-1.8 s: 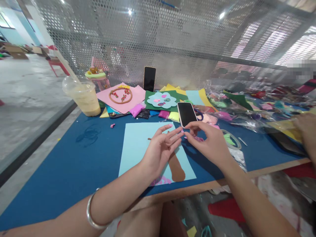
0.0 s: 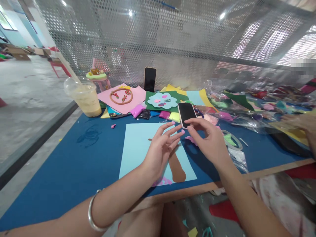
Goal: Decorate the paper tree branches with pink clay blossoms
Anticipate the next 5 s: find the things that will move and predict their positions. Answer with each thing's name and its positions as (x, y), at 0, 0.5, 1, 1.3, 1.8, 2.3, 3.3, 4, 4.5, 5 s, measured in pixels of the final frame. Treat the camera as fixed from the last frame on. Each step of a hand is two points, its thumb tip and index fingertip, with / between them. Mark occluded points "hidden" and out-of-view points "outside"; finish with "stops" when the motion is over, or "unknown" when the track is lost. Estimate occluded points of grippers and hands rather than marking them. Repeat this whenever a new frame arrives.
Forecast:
small pink clay blossom piece: (183, 131) (179, 124) (180, 124) (181, 124) (180, 125) (180, 124) (183, 133) (178, 127) (177, 129) (176, 129)
left hand: (174, 142)/(173, 126) (174, 144)/(181, 126) (179, 143)/(183, 126) (178, 142)/(183, 126) (178, 143)/(183, 126) (178, 142)/(183, 126) (174, 144)/(174, 126) (175, 143)/(176, 124) (177, 137)/(172, 125) (177, 133)/(171, 125)
right hand: (188, 129)/(184, 124) (181, 126)/(179, 125) (183, 127)/(181, 127) (183, 126)/(182, 127) (183, 126)/(182, 127) (182, 126)/(181, 126) (186, 131)/(184, 135) (189, 127)/(181, 127) (187, 131)/(176, 130) (187, 133)/(177, 132)

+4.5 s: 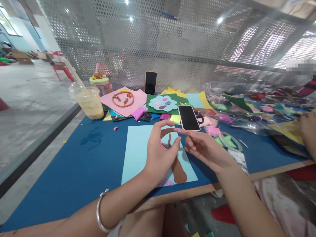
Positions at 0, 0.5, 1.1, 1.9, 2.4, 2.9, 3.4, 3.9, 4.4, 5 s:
small pink clay blossom piece: (179, 131) (177, 131) (175, 130) (178, 126) (174, 127) (172, 130) (182, 119) (200, 115) (207, 113) (206, 113)
left hand: (179, 138)/(174, 127) (178, 135)/(173, 127) (176, 131)/(169, 126) (177, 132)/(171, 128) (176, 130)/(166, 125) (174, 130)/(165, 126) (181, 124)/(173, 116) (197, 130)/(196, 113) (209, 134)/(207, 116) (210, 133)/(206, 116)
right hand: (188, 133)/(178, 132) (188, 134)/(178, 134) (185, 136)/(176, 134) (181, 147)/(175, 130) (192, 138)/(188, 126) (193, 141)/(192, 136) (185, 127)/(181, 122) (198, 119)/(194, 116) (206, 116)/(201, 115) (205, 117)/(200, 116)

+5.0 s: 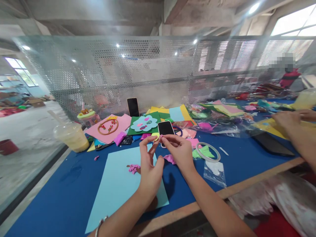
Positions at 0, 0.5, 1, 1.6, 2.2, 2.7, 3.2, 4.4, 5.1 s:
small pink clay blossom piece: (161, 136) (160, 137) (149, 145) (120, 143) (82, 163) (84, 172) (77, 176) (79, 182) (77, 177)
left hand: (163, 156)/(156, 140) (160, 156)/(154, 141) (147, 154)/(149, 148) (126, 167)/(128, 167) (84, 186)/(89, 187) (82, 192)/(88, 193) (79, 195)/(84, 193) (70, 208)/(85, 198) (76, 200)/(79, 200)
right hand: (162, 139)/(162, 137) (161, 140)/(161, 138) (166, 157)/(165, 157) (133, 166)/(132, 167) (125, 171)/(127, 172) (160, 157)/(163, 155) (162, 160)/(164, 159) stops

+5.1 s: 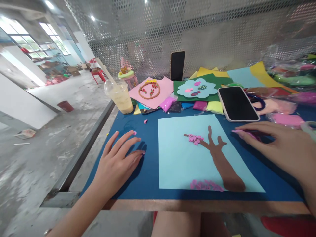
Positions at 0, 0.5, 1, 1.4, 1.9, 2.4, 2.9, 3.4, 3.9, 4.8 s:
small pink clay blossom piece: (135, 133) (145, 134) (143, 134) (135, 127) (161, 128) (181, 148) (181, 148) hidden hidden (169, 146)
left hand: (139, 153)/(142, 155) (144, 153)/(145, 154) (141, 152)/(142, 155) (140, 146)/(143, 147) (163, 142)/(158, 133) (170, 132)/(161, 126) (166, 133)/(158, 127) (173, 138)/(163, 130) (171, 137)/(163, 131) (174, 142)/(173, 135)
right hand: (242, 133)/(238, 132) (243, 134)/(238, 132) (243, 134)/(239, 132) (242, 133)/(238, 132) (227, 132)/(220, 128) (201, 135)/(193, 136) (194, 141)/(186, 141) (178, 152)/(165, 143) (179, 154)/(165, 144) (183, 156)/(172, 159)

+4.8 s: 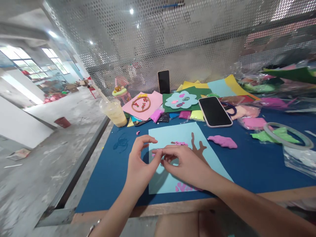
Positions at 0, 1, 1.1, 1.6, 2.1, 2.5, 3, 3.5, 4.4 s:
small pink clay blossom piece: (154, 154) (153, 156) (153, 155) (156, 154) (165, 165) (166, 165) (160, 155) (168, 156) (169, 155)
left hand: (158, 150)/(156, 145) (146, 158)/(150, 158) (147, 158)/(150, 158) (152, 154)/(153, 157) (160, 167)/(162, 171) (162, 167)/(163, 169) (155, 158)/(157, 159) (163, 159)/(167, 160) (163, 159)/(167, 160)
right hand: (166, 163)/(157, 166) (173, 154)/(165, 155) (175, 150)/(167, 151) (177, 145)/(171, 146) (179, 146)/(172, 148) (179, 147)/(172, 148) (175, 159)/(171, 161) (172, 160)/(168, 160) (173, 155)/(173, 156)

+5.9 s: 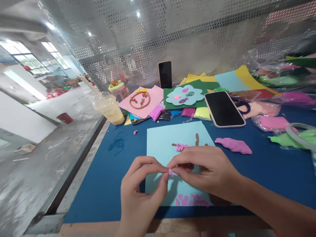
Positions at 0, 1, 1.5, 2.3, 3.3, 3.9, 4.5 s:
small pink clay blossom piece: (171, 172) (168, 168) (170, 167) (176, 157) (222, 117) (219, 120) (208, 125)
left hand: (163, 172)/(167, 175) (162, 171)/(167, 172) (163, 170)/(166, 171) (170, 171)/(170, 169) (219, 138)/(215, 139) (213, 136)/(213, 141) (144, 163)/(151, 160)
right hand: (174, 164)/(171, 170) (171, 169)/(168, 168) (171, 168)/(169, 170) (176, 163)/(176, 163) (228, 119)/(217, 120) (223, 123)/(215, 123) (213, 132)/(205, 128)

